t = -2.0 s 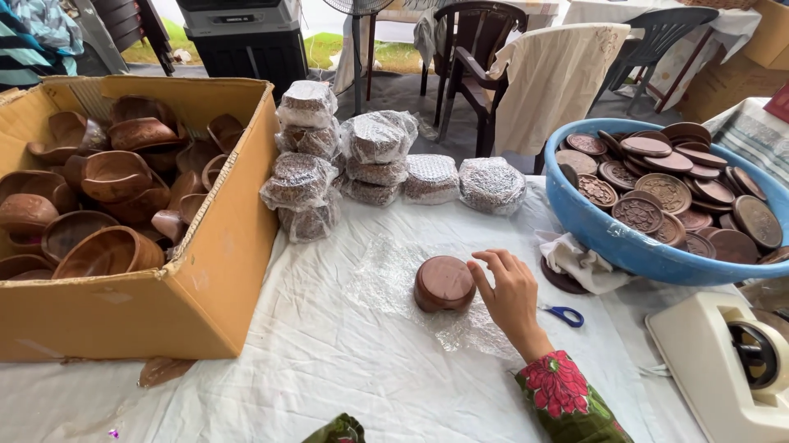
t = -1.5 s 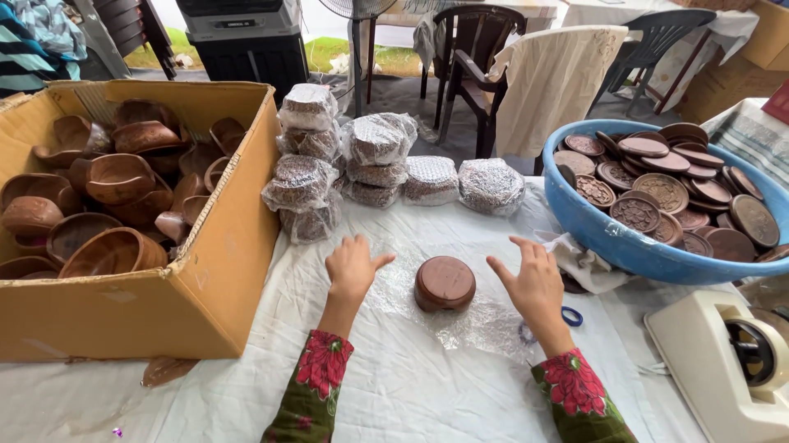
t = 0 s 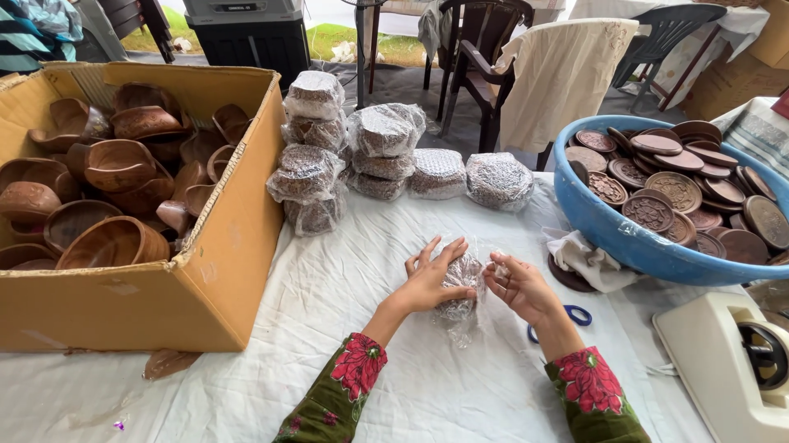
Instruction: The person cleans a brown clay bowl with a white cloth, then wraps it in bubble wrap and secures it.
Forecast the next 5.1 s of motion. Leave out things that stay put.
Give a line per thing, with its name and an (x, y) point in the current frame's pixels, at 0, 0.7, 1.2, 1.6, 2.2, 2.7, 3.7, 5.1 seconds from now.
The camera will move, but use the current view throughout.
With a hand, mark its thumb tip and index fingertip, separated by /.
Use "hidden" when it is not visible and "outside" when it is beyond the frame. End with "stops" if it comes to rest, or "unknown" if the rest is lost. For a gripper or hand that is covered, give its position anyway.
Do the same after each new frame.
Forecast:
brown clay bowl: (457, 283) (461, 286) (453, 291) (451, 285) (448, 283) (444, 281) (443, 285) (438, 285)
clear bubble wrap sheet: (460, 293) (459, 294) (453, 296) (450, 292) (449, 290) (447, 288) (449, 292) (443, 290)
left hand: (474, 298)/(462, 238) (467, 298)/(455, 235) (453, 265)/(448, 250) (440, 253)/(438, 250) (428, 232)/(427, 227) (408, 173)/(410, 176) (194, 220)/(209, 224) (440, 262)/(421, 233)
right hand: (498, 257)/(492, 260) (469, 276)/(462, 254) (462, 282)/(458, 248) (460, 284)/(461, 243) (456, 283)/(454, 249) (453, 281)/(452, 252) (449, 282)/(440, 266) (447, 280)/(449, 253)

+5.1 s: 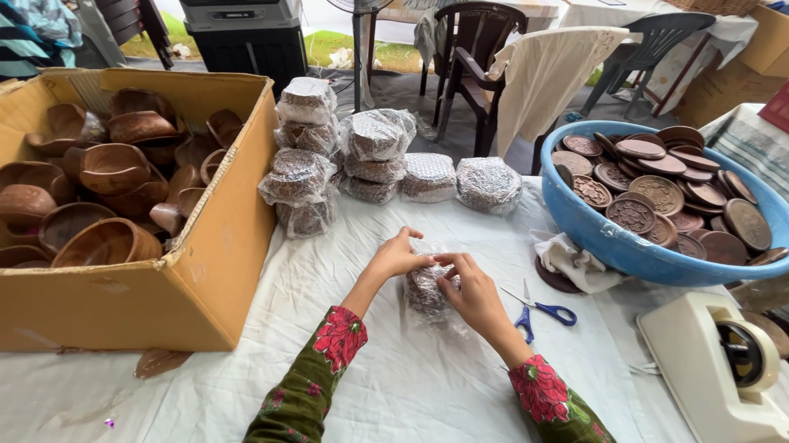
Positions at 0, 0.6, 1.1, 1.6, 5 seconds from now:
left hand: (435, 264)/(416, 235) (424, 294)/(407, 240) (386, 261)/(371, 232) (436, 312)/(427, 282) (441, 310)/(440, 284)
right hand: (439, 282)/(441, 255) (430, 316)/(430, 266) (430, 319)/(427, 267) (443, 313)/(438, 266) unknown

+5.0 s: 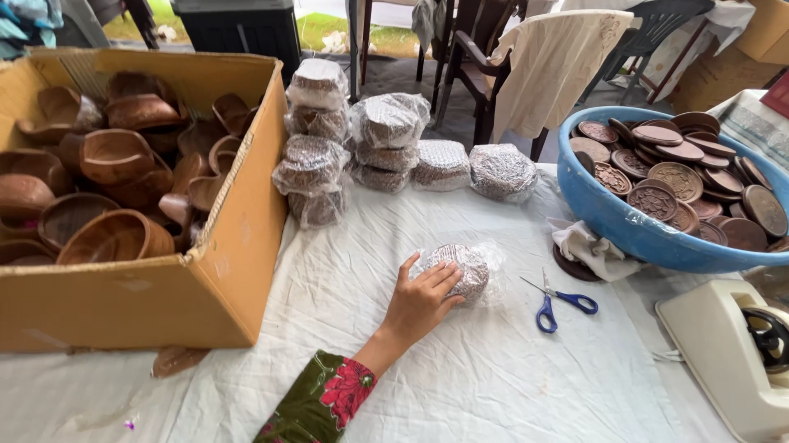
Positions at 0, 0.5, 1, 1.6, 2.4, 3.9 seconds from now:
left hand: (460, 301)/(458, 275) (459, 299)/(456, 274) (460, 298)/(456, 271) (462, 300)/(456, 274) (460, 298)/(456, 275) (430, 260)/(421, 238)

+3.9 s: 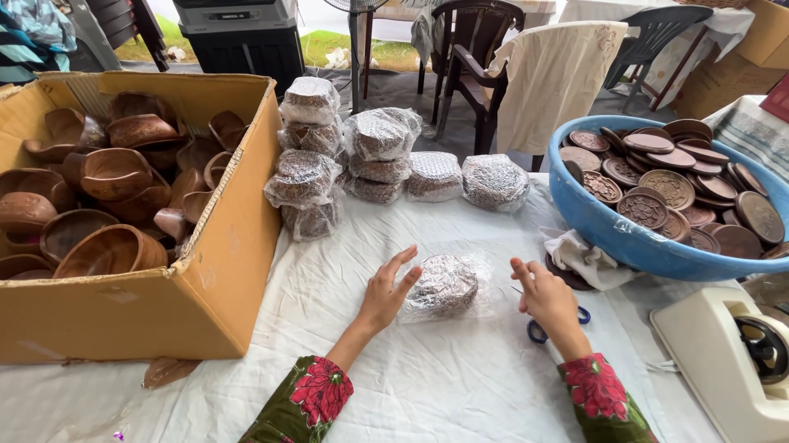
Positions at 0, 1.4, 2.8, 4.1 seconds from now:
left hand: (419, 270)/(412, 248) (399, 305)/(408, 268) (419, 327)/(429, 320) (456, 322)/(465, 301)
right hand: (513, 263)/(512, 279) (426, 363)/(417, 308) (464, 320)/(465, 317) (467, 313)/(466, 306)

